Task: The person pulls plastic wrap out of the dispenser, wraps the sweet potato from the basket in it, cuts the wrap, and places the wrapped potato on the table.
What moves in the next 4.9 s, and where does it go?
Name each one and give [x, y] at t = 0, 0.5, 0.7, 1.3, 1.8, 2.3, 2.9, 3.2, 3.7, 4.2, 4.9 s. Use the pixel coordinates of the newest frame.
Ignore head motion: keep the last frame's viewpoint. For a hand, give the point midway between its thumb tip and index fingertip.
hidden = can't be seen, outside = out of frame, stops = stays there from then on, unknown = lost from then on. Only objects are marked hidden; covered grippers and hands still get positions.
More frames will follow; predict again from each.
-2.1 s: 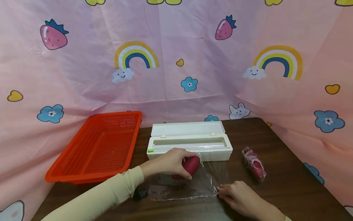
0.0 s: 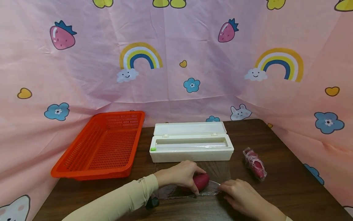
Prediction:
purple sweet potato: [199, 182] [199, 182] [199, 182] [199, 182] [199, 182] [199, 182] [198, 182] [198, 182] [194, 180] [191, 183] [191, 182]
clear plastic wrap sheet: [194, 180] [195, 180] [194, 180] [194, 180] [195, 178] [195, 178] [195, 179] [194, 179] [191, 177] [185, 177] [181, 178]
left hand: [197, 184] [197, 184] [197, 184] [197, 184] [197, 184] [197, 184] [196, 184] [194, 184] [190, 177] [170, 181] [153, 198]
right hand: [215, 193] [215, 194] [215, 194] [214, 190] [212, 184] [205, 183] [200, 184] [197, 185] [195, 184] stops

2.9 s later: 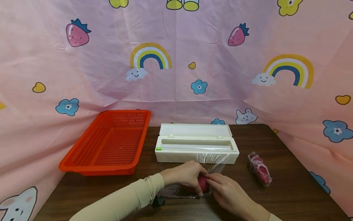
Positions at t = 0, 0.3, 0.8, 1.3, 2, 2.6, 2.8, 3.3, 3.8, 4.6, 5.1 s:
purple sweet potato: [202, 184] [202, 183] [198, 181] [195, 184] [195, 183] [195, 183] [195, 183] [196, 182] [196, 181] [196, 179] [196, 177]
clear plastic wrap sheet: [199, 180] [199, 180] [196, 178] [190, 178] [185, 179] [190, 178] [191, 177] [197, 175] [196, 173] [196, 170] [196, 170]
left hand: [200, 185] [199, 185] [194, 178] [175, 181] [157, 197] [164, 185] [170, 183] [184, 180] [183, 180] [188, 181] [186, 180]
right hand: [204, 185] [201, 187] [199, 185] [198, 184] [198, 183] [198, 183] [198, 182] [198, 182] [197, 181] stops

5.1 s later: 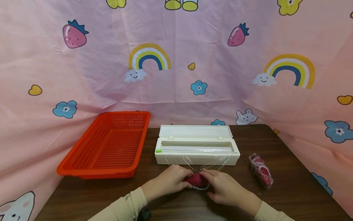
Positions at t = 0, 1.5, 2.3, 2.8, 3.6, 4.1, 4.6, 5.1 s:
purple sweet potato: [197, 180] [197, 173] [196, 170] [196, 170] [198, 168] [197, 169] stops
left hand: [187, 182] [190, 175] [190, 169] [188, 168] [188, 168] [188, 167] [173, 152] [156, 151]
right hand: [198, 181] [192, 168] [195, 167] [193, 163] [208, 161] [224, 153] stops

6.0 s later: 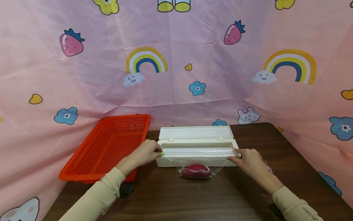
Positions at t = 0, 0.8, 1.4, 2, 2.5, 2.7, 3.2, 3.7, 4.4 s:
green slide cutter: [163, 153] [170, 153] [173, 153] [175, 154] [177, 154] [187, 153] [194, 153] [197, 153] [199, 153]
left hand: [157, 154] [165, 155] [168, 155] [170, 154] [173, 154] [181, 155] [188, 155] [191, 154] [192, 154]

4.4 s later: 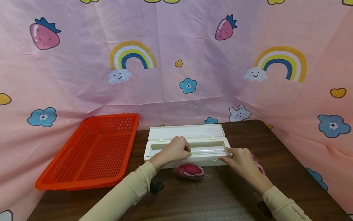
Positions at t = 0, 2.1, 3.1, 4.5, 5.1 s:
purple sweet potato: [190, 171] [190, 171] [190, 171] [201, 168] [193, 175]
clear plastic wrap sheet: [192, 169] [192, 169] [192, 169] [202, 167] [192, 173]
green slide cutter: [190, 153] hidden [225, 151] stops
left hand: [184, 155] [220, 153] [195, 156] [193, 174] [184, 179]
right hand: [216, 153] [220, 155] [216, 153] [204, 172] [193, 182]

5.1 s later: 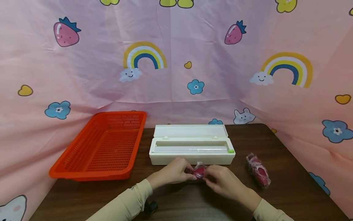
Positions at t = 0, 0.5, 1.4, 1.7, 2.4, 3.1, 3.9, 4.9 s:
purple sweet potato: [199, 173] [198, 174] [200, 175] [201, 174] [201, 175] [202, 174] [203, 174] [239, 173]
clear plastic wrap sheet: [199, 171] [198, 172] [200, 174] [201, 173] [201, 175] [202, 174] [203, 174] [239, 173]
right hand: [199, 179] [195, 182] [197, 169] [196, 175] [192, 175] [192, 174] [194, 174] [235, 178]

